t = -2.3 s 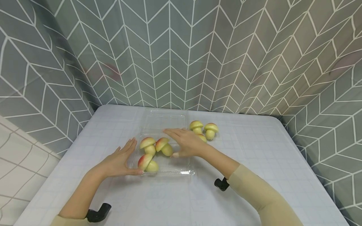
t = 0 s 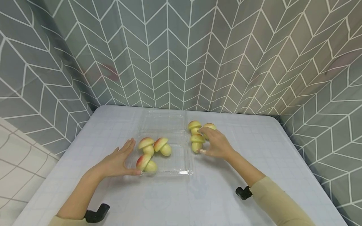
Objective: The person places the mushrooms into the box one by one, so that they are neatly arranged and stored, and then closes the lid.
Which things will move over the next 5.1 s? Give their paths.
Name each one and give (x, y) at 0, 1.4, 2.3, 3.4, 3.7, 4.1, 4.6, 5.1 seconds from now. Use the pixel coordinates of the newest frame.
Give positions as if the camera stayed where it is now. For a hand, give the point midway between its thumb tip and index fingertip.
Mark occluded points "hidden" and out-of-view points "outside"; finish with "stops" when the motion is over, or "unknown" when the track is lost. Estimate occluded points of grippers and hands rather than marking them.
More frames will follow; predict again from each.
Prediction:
yellow toy mushroom with red-tipped cap: (197, 143) (198, 143) (202, 139) (192, 131) (187, 134) (179, 139) (168, 149) (165, 155)
right hand: (198, 142) (196, 145) (200, 140) (190, 133) (185, 135) (176, 140) (166, 150) (163, 158)

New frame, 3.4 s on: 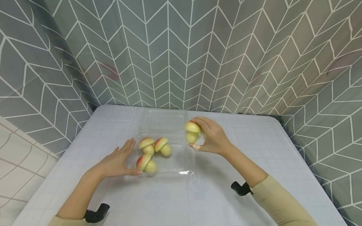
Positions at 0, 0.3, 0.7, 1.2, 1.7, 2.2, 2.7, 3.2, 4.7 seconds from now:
yellow toy mushroom with red-tipped cap: (192, 131) (188, 134) (180, 139) (169, 149) (165, 155) (164, 162) stops
right hand: (190, 133) (185, 135) (177, 141) (167, 150) (163, 158) (162, 163) (163, 165) (168, 157) (195, 136)

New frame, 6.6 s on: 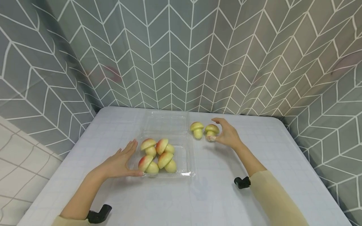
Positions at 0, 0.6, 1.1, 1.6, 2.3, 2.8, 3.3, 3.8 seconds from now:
yellow toy mushroom with red-tipped cap: (212, 131) (211, 132) (212, 134) (212, 133) (208, 124) (204, 123) (199, 123) (192, 126)
right hand: (210, 130) (208, 133) (210, 135) (210, 134) (206, 125) (202, 125) (196, 124) (189, 128)

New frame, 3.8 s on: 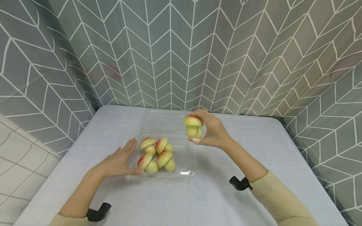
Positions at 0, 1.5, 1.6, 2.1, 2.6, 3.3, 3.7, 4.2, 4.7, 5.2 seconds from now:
yellow toy mushroom with red-tipped cap: (193, 126) (178, 142) (178, 144) (178, 146) stops
right hand: (189, 127) (176, 145) (176, 146) (175, 147) (175, 148) (176, 146) (181, 141) (192, 134) (201, 127) (201, 127)

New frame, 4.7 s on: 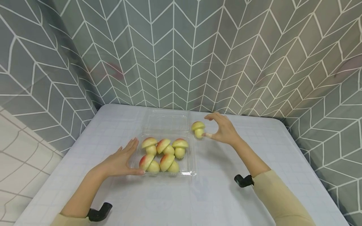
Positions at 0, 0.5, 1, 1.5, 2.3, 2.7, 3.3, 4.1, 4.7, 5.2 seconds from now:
yellow toy mushroom with red-tipped cap: (199, 129) (199, 129) (199, 129) (199, 131) (203, 132) (205, 127) (200, 125) (191, 135) (182, 154) (181, 156)
right hand: (203, 127) (203, 127) (196, 128) (196, 131) (201, 132) (203, 128) (198, 126) (189, 137) (180, 157) (179, 159)

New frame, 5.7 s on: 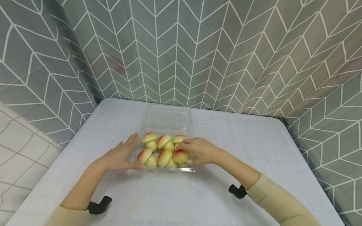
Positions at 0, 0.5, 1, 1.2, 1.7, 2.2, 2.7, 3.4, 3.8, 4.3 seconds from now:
right hand: (180, 158) (183, 155) (183, 155) (182, 158) (181, 158) (177, 158) (163, 161) (164, 154) (181, 160) (182, 156)

